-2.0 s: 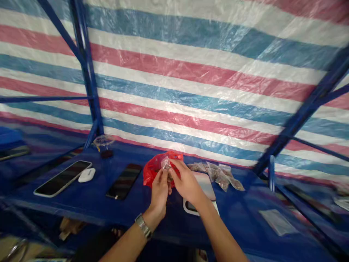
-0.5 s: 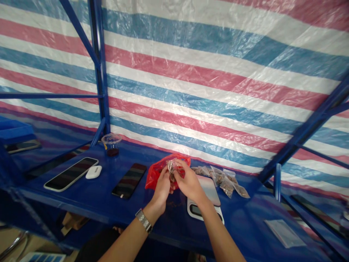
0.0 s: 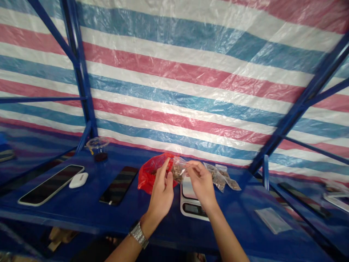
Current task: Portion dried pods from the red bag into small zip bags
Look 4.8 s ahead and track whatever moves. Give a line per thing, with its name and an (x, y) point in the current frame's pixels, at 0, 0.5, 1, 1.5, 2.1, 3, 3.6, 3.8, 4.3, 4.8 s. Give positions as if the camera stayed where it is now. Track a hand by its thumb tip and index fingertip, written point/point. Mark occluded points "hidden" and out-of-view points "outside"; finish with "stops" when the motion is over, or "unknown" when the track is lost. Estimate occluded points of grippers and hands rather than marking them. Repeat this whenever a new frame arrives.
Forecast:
small clear zip bag of dried pods: (179, 171) (197, 186) (198, 186) (198, 186) (198, 186) (192, 185) (192, 182) (196, 180) (199, 180) (199, 188)
left hand: (170, 172)/(168, 159) (172, 173)/(172, 165) (176, 176)/(176, 169) (176, 177)/(176, 169) (182, 182)/(184, 176) (192, 179)/(191, 179) (192, 174)/(192, 175) (198, 173)/(197, 173) (199, 171)/(196, 172) (198, 175)/(195, 174)
right hand: (187, 164)/(186, 165) (205, 172)/(202, 171) (216, 175)/(210, 177) (211, 173)/(205, 175) (202, 173)/(200, 175) (199, 179)/(194, 177) (196, 173)/(192, 175) (200, 170)/(197, 173) (202, 171)/(198, 173) (204, 174)/(200, 175)

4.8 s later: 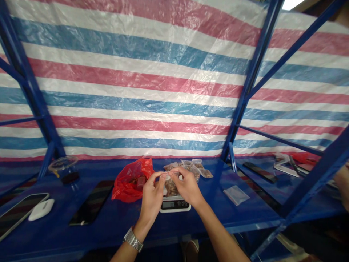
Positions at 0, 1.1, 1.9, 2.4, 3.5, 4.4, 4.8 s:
small clear zip bag of dried pods: (171, 185) (193, 178) stops
small clear zip bag: hidden (231, 193) (168, 182) (171, 187) (121, 184) (124, 178) (122, 180)
red plastic bag of dried pods: (133, 180) (133, 180) (133, 180) (133, 180) (133, 180) (141, 175) (139, 175)
left hand: (165, 174)/(165, 174) (155, 184)/(155, 178) (172, 188)/(168, 170) (167, 197)/(174, 179) (125, 184)/(123, 177) (134, 173)/(132, 176) (131, 176)/(129, 179)
right hand: (171, 171)/(169, 173) (228, 195)/(227, 189) (170, 176)/(172, 173) (173, 181)/(176, 177) (154, 193)/(151, 192) (152, 179)/(144, 172) (150, 177)/(141, 173)

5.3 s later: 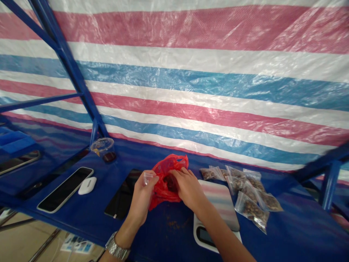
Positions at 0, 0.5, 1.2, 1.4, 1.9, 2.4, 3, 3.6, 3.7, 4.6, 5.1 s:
small clear zip bag: (148, 180) (154, 186) (157, 189) (156, 191) (156, 190) (152, 188) (150, 193) (151, 192) (152, 189) (181, 189) (179, 193)
red plastic bag of dried pods: (168, 180) (174, 184) (175, 190) (175, 189) (176, 189) (172, 189) (171, 189) (172, 190) (171, 191) (182, 180) (182, 180)
small clear plastic scoop cup: (171, 182) (176, 187) (179, 191) (179, 191) (179, 189) (178, 188) (179, 189) (181, 190) (183, 189) (189, 185) (184, 190)
left hand: (159, 176)/(155, 177) (165, 178)/(162, 177) (168, 182)/(166, 183) (164, 181)/(163, 181) (163, 176)/(164, 175) (160, 176)/(160, 177) (155, 176)/(157, 178) (158, 176)/(160, 178) (159, 176)/(159, 178) (177, 193)/(180, 176) (178, 194)/(181, 179)
right hand: (180, 183)/(168, 173) (182, 188)/(171, 175) (190, 190)/(176, 181) (189, 192)/(175, 182) (189, 194)/(176, 177) (187, 193)/(175, 178) (188, 197)/(173, 183) (184, 195)/(175, 180) (184, 193)/(177, 177) (193, 192)/(183, 177) (188, 191)/(185, 176)

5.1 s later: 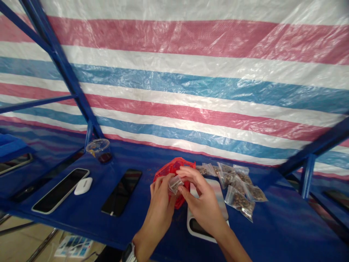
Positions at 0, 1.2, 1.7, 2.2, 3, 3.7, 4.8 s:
small clear zip bag: (173, 187) (166, 202) (161, 194) (157, 196) (156, 189) (155, 184) (172, 188)
red plastic bag of dried pods: (174, 175) (172, 179) (179, 178) (177, 178) (173, 173) (172, 170) (169, 169)
small clear plastic scoop cup: (176, 183) (184, 182) hidden hidden hidden (178, 178) (176, 182)
left hand: (172, 189)/(175, 175) (175, 198)/(167, 197) (175, 190)/(164, 189) (170, 190)/(162, 186) unknown
right hand: (180, 183)/(178, 170) (187, 186)/(180, 181) (186, 191)/(182, 186) (189, 192)/(183, 184) (182, 183)/(179, 176) (184, 183)/(177, 175) (184, 185)/(173, 178)

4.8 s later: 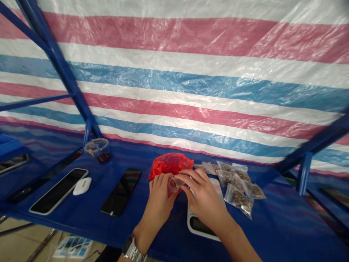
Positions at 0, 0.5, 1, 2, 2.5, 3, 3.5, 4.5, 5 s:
small clear zip bag: (172, 188) (167, 185) (161, 189) (163, 192) (162, 193) (165, 194) (164, 186) (154, 187) (152, 187)
red plastic bag of dried pods: (170, 169) (170, 169) (170, 170) (174, 176) (173, 172) (173, 172) (177, 170) (173, 177) (170, 178)
small clear plastic scoop cup: (177, 182) (169, 176) hidden hidden (178, 178) (168, 187) (171, 184) (176, 178) (177, 182)
left hand: (173, 188)/(176, 179) (173, 183)/(171, 178) (168, 187)/(162, 184) (168, 186)/(163, 185) (169, 191)/(166, 190) (169, 194)/(170, 185) (172, 179)/(169, 180) (159, 186)/(157, 185) (157, 186)/(155, 185)
right hand: (185, 185)/(174, 177) (181, 179)/(166, 171) (177, 185)/(167, 178) (183, 191)/(176, 185) (184, 182)/(178, 175) (179, 190)/(164, 183) (180, 178)/(173, 172) (179, 182)/(170, 176) (188, 185)/(178, 178)

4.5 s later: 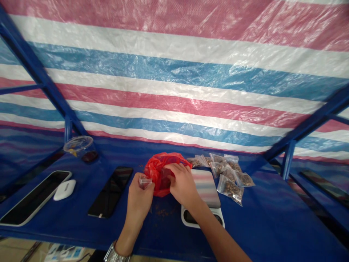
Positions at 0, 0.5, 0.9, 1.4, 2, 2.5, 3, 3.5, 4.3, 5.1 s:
small clear zip bag: (146, 185) (143, 185) (156, 195) (152, 193) (156, 190) (156, 190) (156, 192) (202, 190) (205, 190) (205, 190)
small clear plastic scoop cup: (168, 174) (170, 178) (171, 181) (172, 185) (163, 179) (167, 171) hidden hidden hidden (164, 173)
left hand: (151, 183)/(148, 182) (149, 183)/(147, 182) (163, 190)/(157, 188) (158, 188)/(151, 187) (160, 188)/(160, 183) (160, 188)/(156, 182) (163, 190)/(151, 182) (169, 183)/(172, 173) (180, 179)/(182, 171) (185, 179)/(189, 176)
right hand: (171, 177)/(162, 171) (181, 179)/(171, 174) (180, 185)/(170, 180) (177, 190)/(167, 185) (172, 179)/(161, 175) (173, 177)/(162, 170) (164, 192)/(160, 187) (212, 173)/(208, 168) (216, 169)/(210, 166) (221, 166)/(215, 164)

